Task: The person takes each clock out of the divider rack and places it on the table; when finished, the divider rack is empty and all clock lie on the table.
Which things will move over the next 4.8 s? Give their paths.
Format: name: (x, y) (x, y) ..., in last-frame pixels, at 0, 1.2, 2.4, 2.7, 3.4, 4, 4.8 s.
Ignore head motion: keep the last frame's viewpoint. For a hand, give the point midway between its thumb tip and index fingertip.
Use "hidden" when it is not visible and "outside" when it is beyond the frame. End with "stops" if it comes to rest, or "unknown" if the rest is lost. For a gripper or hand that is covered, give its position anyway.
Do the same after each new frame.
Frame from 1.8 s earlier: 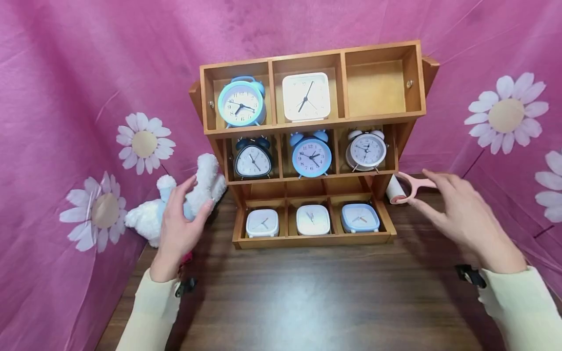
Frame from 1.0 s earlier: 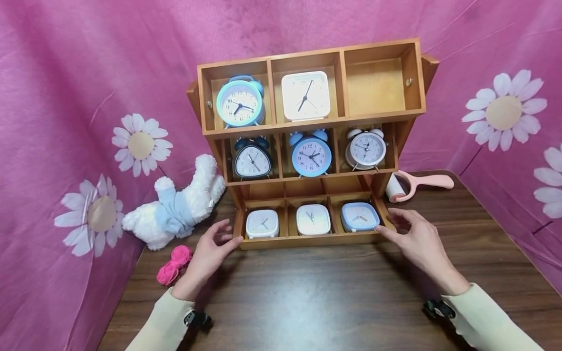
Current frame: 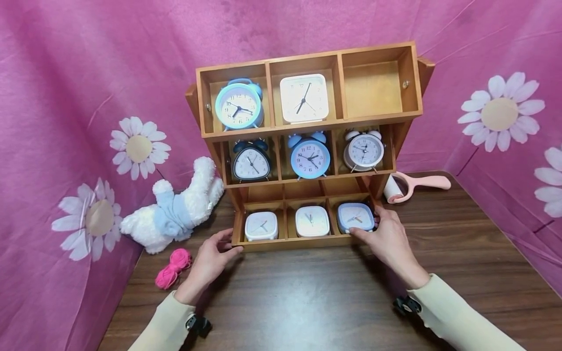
light blue rounded square clock: (356, 217) (350, 214) (358, 209) (366, 209) (399, 209) (413, 215) (407, 218)
right hand: (370, 218) (358, 218) (368, 211) (377, 211) (411, 210) (431, 215) (423, 219)

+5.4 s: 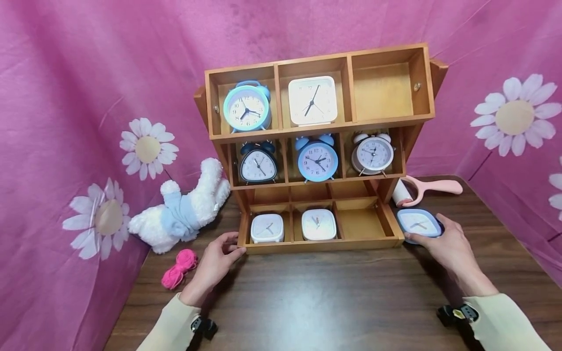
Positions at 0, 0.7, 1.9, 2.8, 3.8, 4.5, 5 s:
right hand: (437, 224) (440, 219) (368, 227) (334, 226) (326, 223) (323, 222) (320, 222)

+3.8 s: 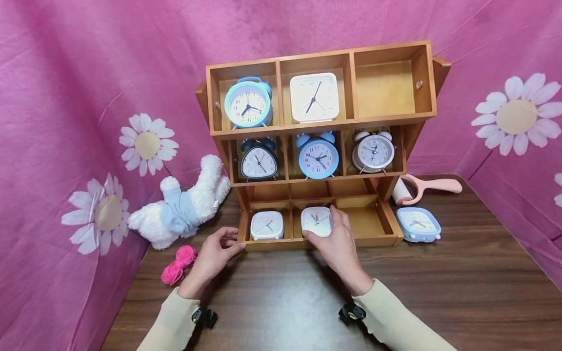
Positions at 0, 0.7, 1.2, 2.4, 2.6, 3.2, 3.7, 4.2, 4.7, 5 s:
larger white rounded square clock: (317, 221) (313, 220) (311, 219) (310, 216) (313, 215) (324, 221) (326, 226) (328, 225) (330, 224) (344, 219)
right hand: (326, 221) (323, 219) (320, 220) (320, 218) (323, 218) (336, 223) (339, 229) (340, 230) (341, 229) (356, 224)

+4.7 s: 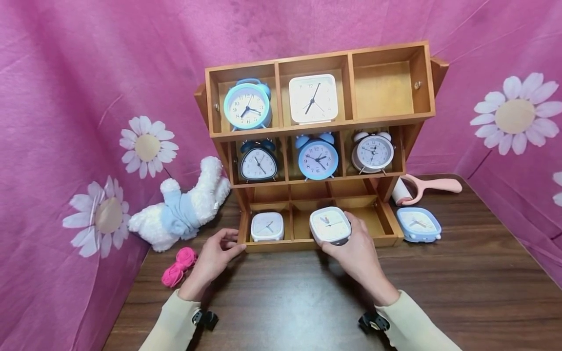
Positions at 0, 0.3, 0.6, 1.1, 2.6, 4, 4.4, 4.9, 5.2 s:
larger white rounded square clock: (330, 224) (344, 220) (368, 219) (407, 213) (458, 219) stops
right hand: (341, 230) (356, 225) (379, 224) (421, 217) (477, 221) (496, 223) (494, 220) (455, 226) (436, 232)

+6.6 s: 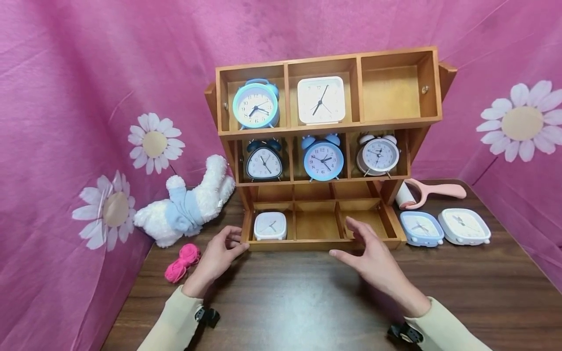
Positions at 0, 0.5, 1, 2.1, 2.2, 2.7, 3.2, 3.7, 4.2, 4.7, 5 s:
small white rounded square clock: (270, 226) (270, 226) (270, 226) (270, 226) (270, 226) (269, 225) (266, 224) (265, 223) (264, 222) (263, 219) (261, 218)
right hand: (346, 235) (317, 234) (301, 232) (279, 228) (278, 227) (276, 226) (273, 225) (270, 225) (269, 225) (267, 222) (266, 219)

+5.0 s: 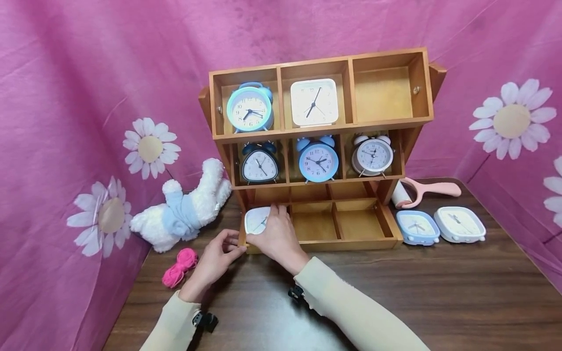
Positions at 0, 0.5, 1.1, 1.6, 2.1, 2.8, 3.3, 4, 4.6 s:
small white rounded square clock: (258, 220) (261, 233) (264, 260) (265, 268) stops
right hand: (263, 221) (268, 233) (273, 261) (272, 269) (270, 269) (273, 264) (278, 248) (303, 214) (359, 181)

